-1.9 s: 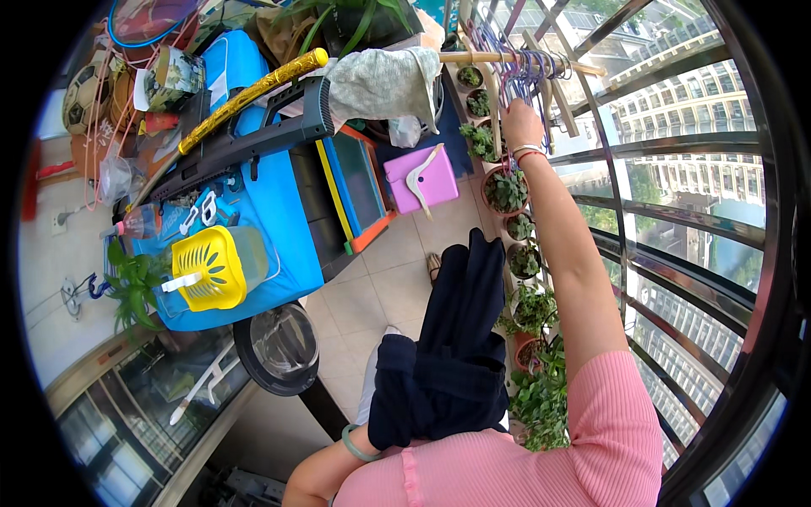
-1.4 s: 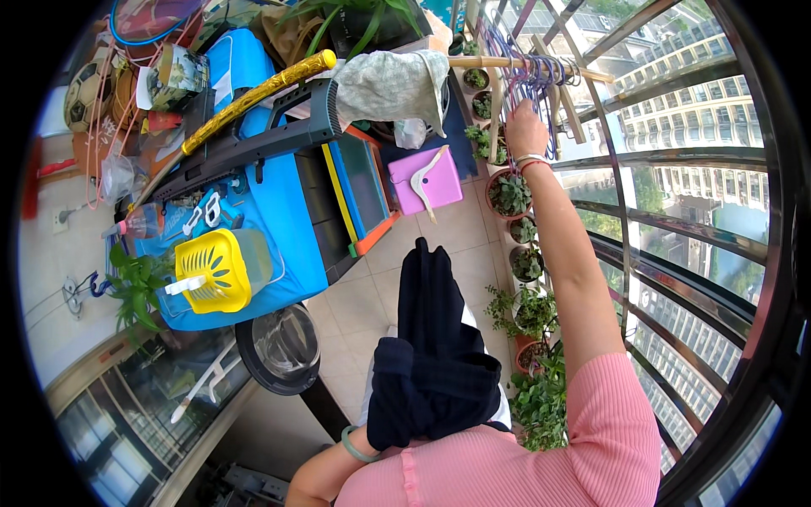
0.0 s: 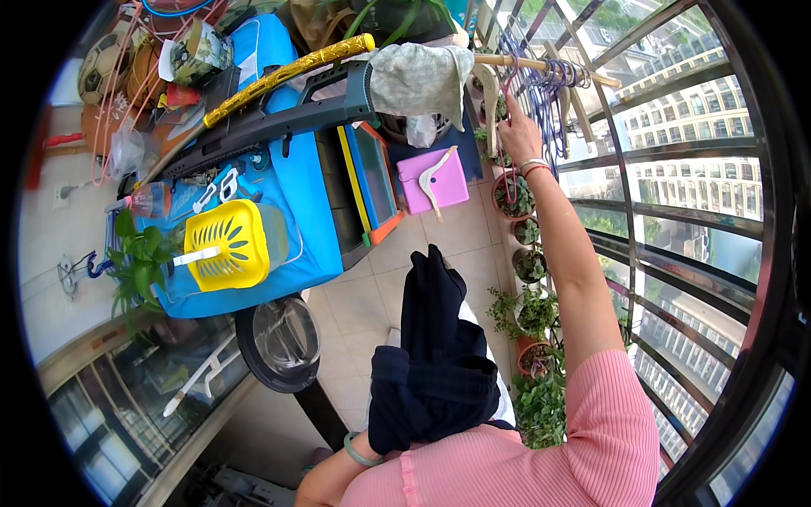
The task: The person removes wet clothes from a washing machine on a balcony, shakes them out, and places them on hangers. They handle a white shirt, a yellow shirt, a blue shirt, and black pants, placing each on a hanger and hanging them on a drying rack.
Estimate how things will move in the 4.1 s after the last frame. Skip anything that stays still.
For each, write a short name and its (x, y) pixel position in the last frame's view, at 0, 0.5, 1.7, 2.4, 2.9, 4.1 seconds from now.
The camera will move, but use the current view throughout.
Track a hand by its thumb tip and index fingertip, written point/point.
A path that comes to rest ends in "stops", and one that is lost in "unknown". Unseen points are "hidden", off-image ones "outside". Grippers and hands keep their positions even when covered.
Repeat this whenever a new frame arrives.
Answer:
black shorts: (431, 361) (423, 380) outside outside outside outside
pink hanger: (509, 86) (527, 97) outside outside outside outside
left hand: (427, 393)/(428, 379) (424, 406)/(425, 392) outside outside outside outside
right hand: (505, 119)/(509, 93) (528, 117)/(530, 96) outside outside outside outside

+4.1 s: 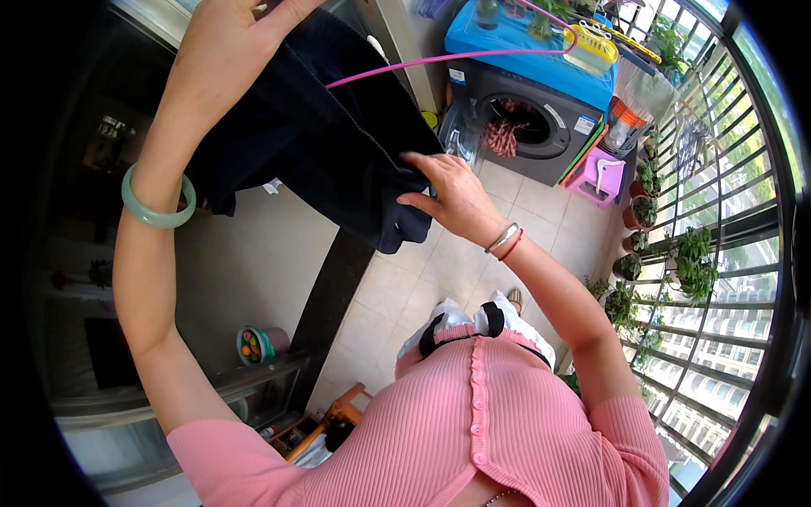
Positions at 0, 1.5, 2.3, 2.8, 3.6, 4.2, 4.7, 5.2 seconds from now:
black shorts: (323, 133) (456, 195) (372, 168) (350, 217) (339, 241) (343, 242) (357, 239) (360, 238)
pink hanger: (399, 63) (341, 89) (287, 65) (306, 129) (304, 171) (306, 183) (310, 195) (315, 187)
left hand: outside (275, 117)/(285, 85) (219, 114)/(219, 94) (233, 148)/(228, 127) (225, 170)/(222, 144) (242, 195)/(238, 169) (239, 218)/(244, 198) (243, 202)/(245, 180)
right hand: (411, 196)/(412, 170) (508, 78)/(521, 56) (567, 61)/(565, 53) (551, 228)/(464, 137) (503, 283)/(529, 250) (526, 261)/(492, 255) (569, 216)/(536, 215) (580, 251)/(575, 239)

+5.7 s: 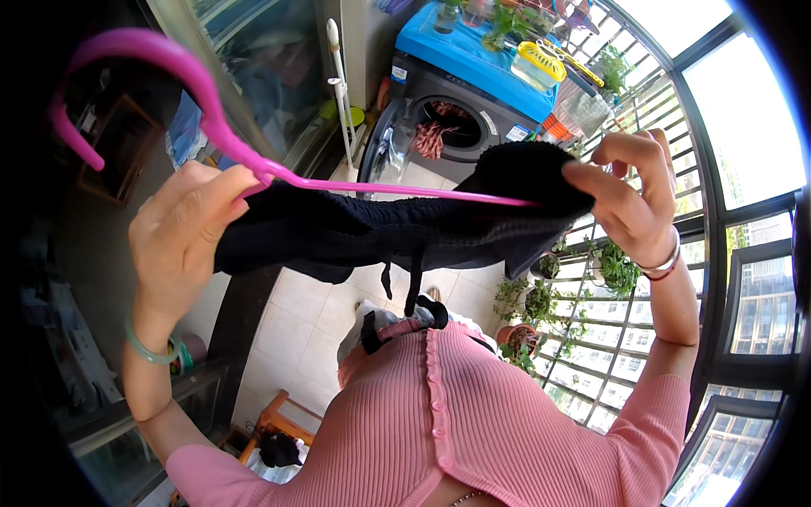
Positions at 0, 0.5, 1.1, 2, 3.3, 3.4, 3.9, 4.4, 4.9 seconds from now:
black shorts: (399, 228) (426, 224) (420, 206) (387, 246) (389, 221) (388, 214) (348, 186) (297, 118) (231, 141)
pink hanger: (323, 185) (402, 211) (380, 188) (305, 243) (279, 165) (274, 156) (321, 57) outside outside
left hand: (238, 197)/(256, 165) (357, 249)/(364, 225) (322, 221)/(337, 190) (247, 272)/(249, 243) (214, 181)/(217, 153) (210, 180)/(212, 152) (191, 72)/(205, 59) (94, 85)/(110, 82) (91, 70)/(96, 69)
right hand: (591, 195)/(580, 175) (501, 170)/(515, 165) (522, 145)/(515, 132) (497, 197)/(467, 165) (490, 138)/(443, 118) (494, 148)/(454, 118) (495, 77)/(503, 53) (566, 17)/(571, 5) outside

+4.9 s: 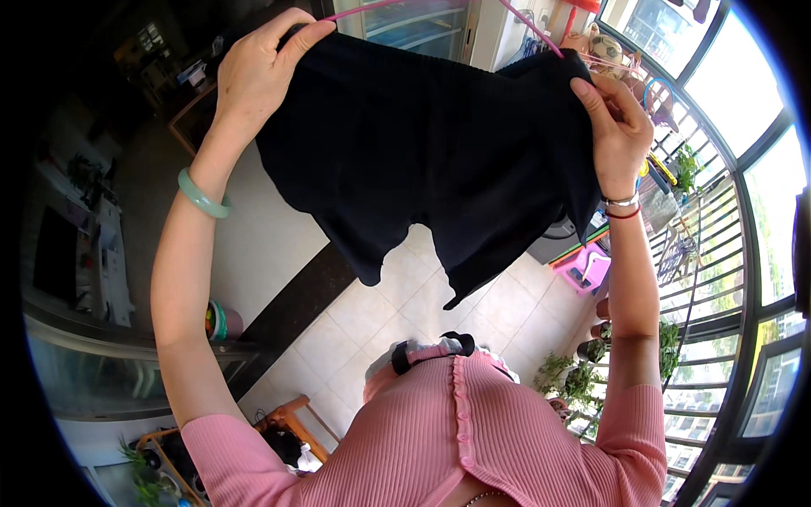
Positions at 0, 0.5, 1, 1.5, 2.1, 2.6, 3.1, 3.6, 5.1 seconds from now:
black shorts: (424, 146) (342, 128) (282, 116) (254, 87) (224, 83) (192, 81) (202, 79) (206, 63) (204, 70)
pink hanger: (501, 10) (195, 46) (253, 21) (288, 10) (235, 16) (204, 22) (216, 18) (219, 10) (210, 23)
left hand: (326, 32)/(312, 33) (190, 56)/(190, 54) (179, 66)/(181, 67) (172, 68)/(172, 72) (156, 52)/(157, 56) (159, 53)/(161, 54) (167, 57)/(172, 55) (175, 43)/(178, 44) (183, 41)/(185, 39)
right hand: (578, 81)/(590, 76) (522, 40)/(523, 43) (390, 7)/(382, 2) (340, 13)/(339, 17) (279, 38)/(287, 33) (216, 33)/(223, 30) (231, 30)/(237, 30) (240, 22)/(245, 26) (211, 35)/(218, 30)

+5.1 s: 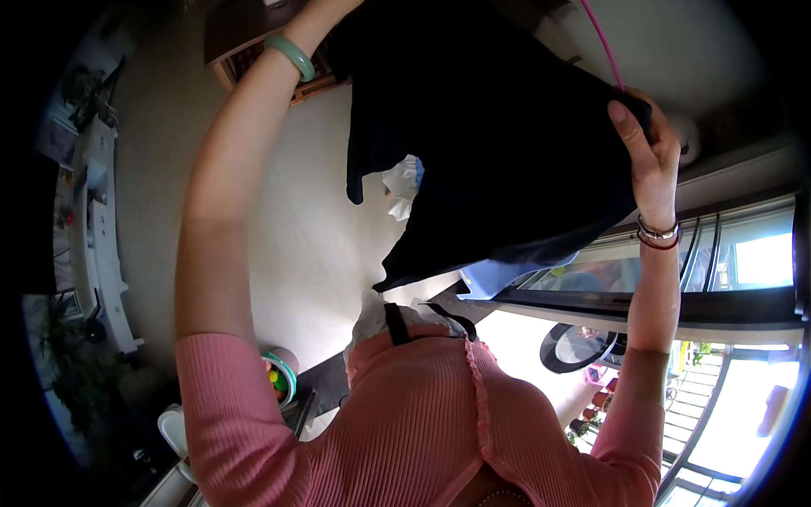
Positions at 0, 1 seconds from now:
black shorts: (488, 139) (446, 114)
pink hanger: (601, 38) (515, 35)
left hand: outside (390, 201)/(406, 200)
right hand: (608, 110)/(607, 91) (519, 92)/(521, 90)

